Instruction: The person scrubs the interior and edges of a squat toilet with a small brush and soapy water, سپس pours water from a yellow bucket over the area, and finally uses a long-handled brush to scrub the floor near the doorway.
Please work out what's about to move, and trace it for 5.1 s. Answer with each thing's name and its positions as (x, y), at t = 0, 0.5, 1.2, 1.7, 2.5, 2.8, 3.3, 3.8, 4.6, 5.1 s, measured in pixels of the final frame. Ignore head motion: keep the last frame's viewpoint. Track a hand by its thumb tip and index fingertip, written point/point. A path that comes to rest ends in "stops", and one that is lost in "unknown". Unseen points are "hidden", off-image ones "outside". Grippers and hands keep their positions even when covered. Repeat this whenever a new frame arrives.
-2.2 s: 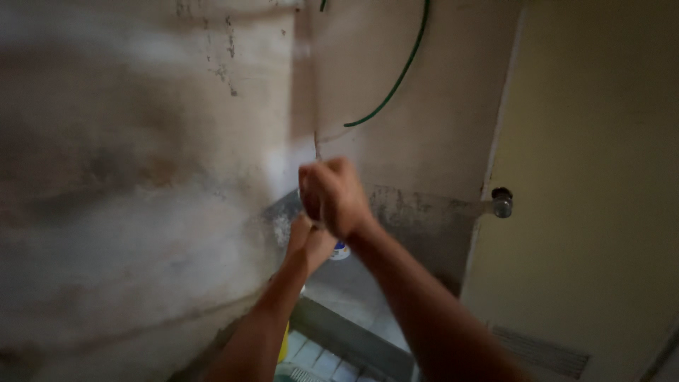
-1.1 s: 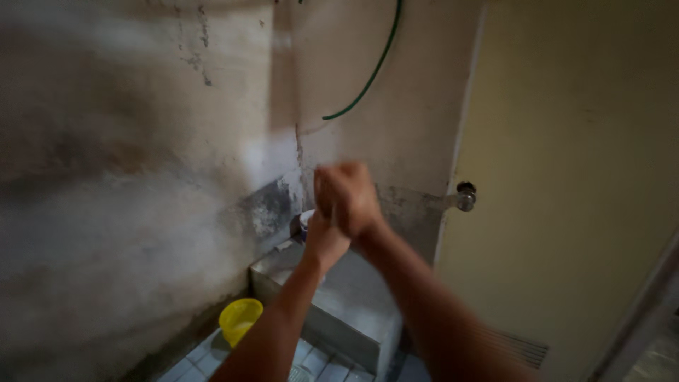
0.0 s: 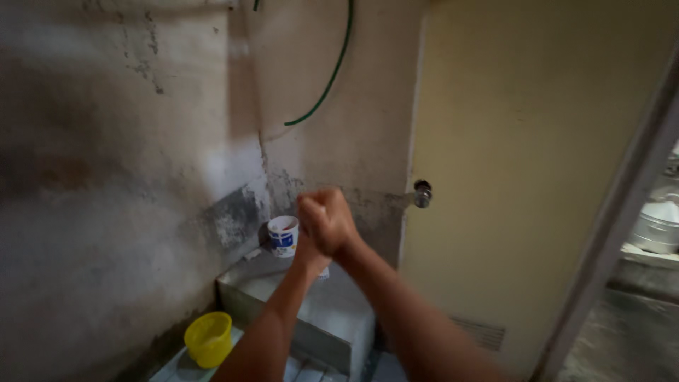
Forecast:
long-handled scrub brush: (320, 250) (427, 206) (298, 335) (209, 352) (195, 356) (206, 355) (218, 354) (253, 340) (353, 331) (379, 325)
yellow bucket: (209, 338) (209, 338) (209, 338) (209, 338) (209, 338) (214, 330) (246, 327) (316, 333) (453, 381) (482, 369)
left hand: (345, 227)/(338, 219) (443, 206)/(429, 233) (311, 316)/(309, 327) (198, 325)/(201, 329) (216, 354)/(215, 357) (221, 350)/(223, 353) (229, 346)/(232, 349) (273, 336)/(275, 343) (372, 349)/(371, 352) (395, 339)/(394, 345)
right hand: (307, 206)/(314, 224) (442, 24)/(458, 60) (247, 255)/(260, 275) (179, 313)/(185, 305) (231, 356)/(231, 338) (227, 348)/(219, 340) (245, 341)/(244, 339) (316, 352)/(312, 342) outside/(427, 381) (448, 377)/(448, 373)

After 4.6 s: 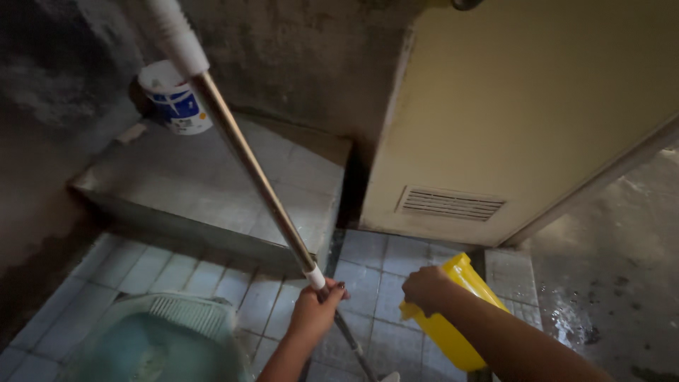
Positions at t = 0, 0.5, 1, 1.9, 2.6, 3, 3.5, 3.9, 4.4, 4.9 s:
long-handled scrub brush: (308, 265) (350, 251) (370, 255) (190, 284) (212, 210) (291, 190) (501, 265) (527, 258) (423, 110) (430, 169)
yellow bucket: (458, 313) (496, 289) (539, 296) (278, 233) (267, 178) (278, 186) stops
left hand: (341, 288)/(340, 290) (377, 271)/(374, 277) (396, 275)/(392, 280) (232, 286)/(238, 301) (236, 214)/(245, 225) (325, 186)/(329, 209) (497, 249)/(475, 250) (517, 245)/(472, 270) (453, 156)/(445, 156) (435, 209)/(433, 221)
right hand: (431, 317)/(415, 302) (443, 295)/(442, 288) (466, 304)/(463, 297) (297, 256)/(283, 247) (275, 181)/(271, 164) (225, 28)/(239, 45) unknown

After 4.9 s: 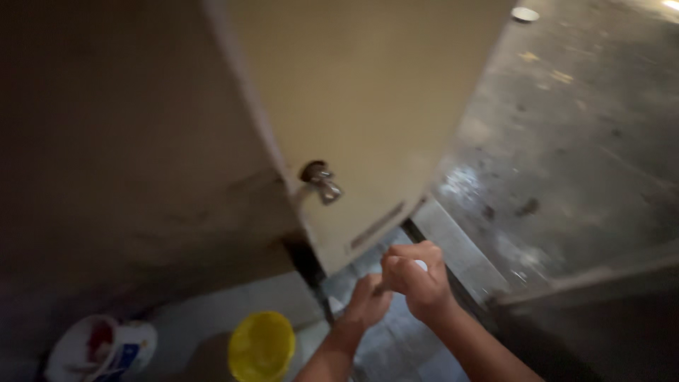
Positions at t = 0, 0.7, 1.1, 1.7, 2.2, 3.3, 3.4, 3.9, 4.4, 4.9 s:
long-handled scrub brush: (382, 289) (455, 351) outside (447, 376) (466, 349) (526, 358) (523, 348) (487, 325) (470, 343) (475, 328)
left hand: (393, 281)/(396, 285) (452, 343)/(447, 337) outside (462, 375)/(451, 374) (478, 356)/(461, 362) (521, 332)/(525, 338) (515, 348)/(506, 340) (492, 320)/(476, 321) (477, 332)/(462, 333) (486, 308)/(470, 317)
right hand: (398, 262)/(410, 284) outside outside outside outside outside outside (530, 365)/(533, 379) (515, 369)/outside (531, 351)/(522, 367)

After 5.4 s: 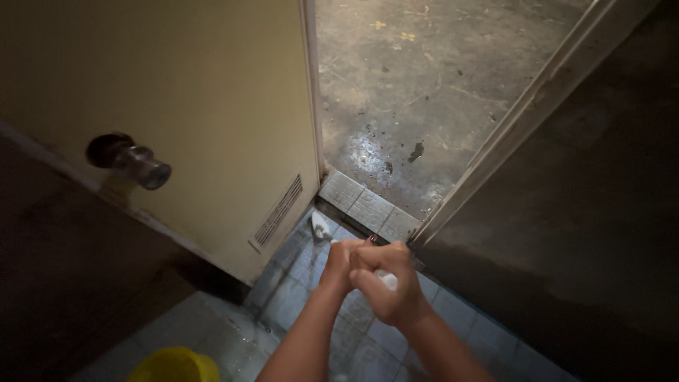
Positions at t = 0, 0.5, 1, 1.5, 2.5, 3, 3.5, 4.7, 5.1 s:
long-handled scrub brush: (350, 257) (313, 334) (363, 335) (373, 362) (360, 376) (382, 379) (359, 356) (373, 274) (400, 279)
left hand: (374, 241)/(369, 263) (334, 305)/(332, 317) (385, 319)/(376, 327) (382, 351)/(377, 346) (372, 349)/(363, 356) (392, 340)/(374, 358) (375, 337)/(357, 357) (389, 266)/(377, 280) (408, 283)/(403, 287)
right hand: (358, 273)/(374, 281) (344, 347)/(346, 357) (412, 324)/(424, 346) outside outside outside outside (382, 296)/(391, 313) (423, 297)/(431, 315)

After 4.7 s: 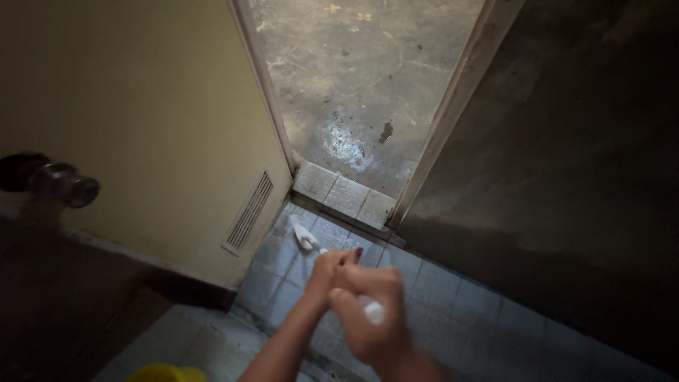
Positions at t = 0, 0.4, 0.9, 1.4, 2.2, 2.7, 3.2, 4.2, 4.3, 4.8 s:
long-handled scrub brush: (336, 270) (365, 271) (385, 247) (477, 271) (376, 261) (393, 286) (306, 252) (362, 276) (340, 263) (295, 278)
left hand: (357, 257)/(347, 274) (378, 272)/(374, 277) (393, 247)/(390, 252) (494, 287)/(482, 276) (387, 266)/(390, 270) (431, 291)/(425, 285) (333, 254)/(327, 242) (391, 287)/(393, 268) (364, 275)/(366, 257) (324, 282)/(320, 274)
right hand: (339, 295)/(352, 311) (381, 288)/(393, 305) (415, 261)/(421, 277) (498, 270)/(510, 293) (413, 250)/(406, 271) (374, 264)/(391, 289) (281, 238)/(296, 255) (332, 261)/(345, 282) (308, 249)/(321, 270) (293, 276)/(301, 296)

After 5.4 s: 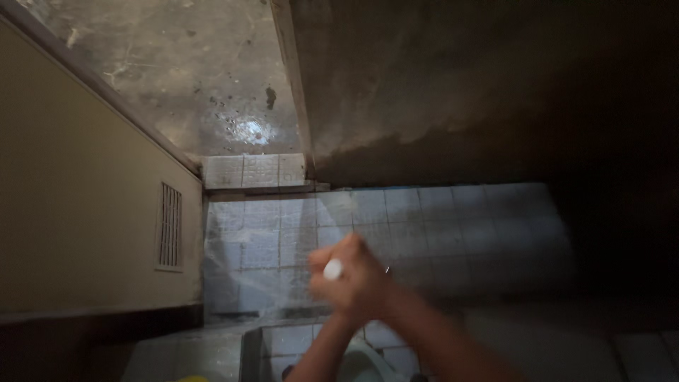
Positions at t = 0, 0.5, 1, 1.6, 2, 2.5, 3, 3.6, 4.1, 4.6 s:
long-handled scrub brush: (339, 276) (251, 278) (256, 307) (243, 330) (257, 289) (233, 293) (224, 272) (204, 280) (204, 285) (228, 229)
left hand: (378, 264)/(384, 257) (275, 272)/(266, 261) (282, 289)/(277, 286) (267, 299)/(264, 296) (267, 276)/(265, 271) (258, 279)/(250, 281) (245, 261)/(236, 262) (213, 258)/(224, 250) (229, 262)/(219, 260) (262, 217)/(252, 210)
right hand: (315, 289)/(343, 284) (224, 286)/(249, 285) (249, 298)/(270, 308) (236, 353)/(257, 356) (227, 297)/(257, 302) (200, 291)/(230, 283) (191, 266)/(215, 272) (161, 284)/(190, 273) (168, 265)/(189, 277) (199, 211)/(226, 219)

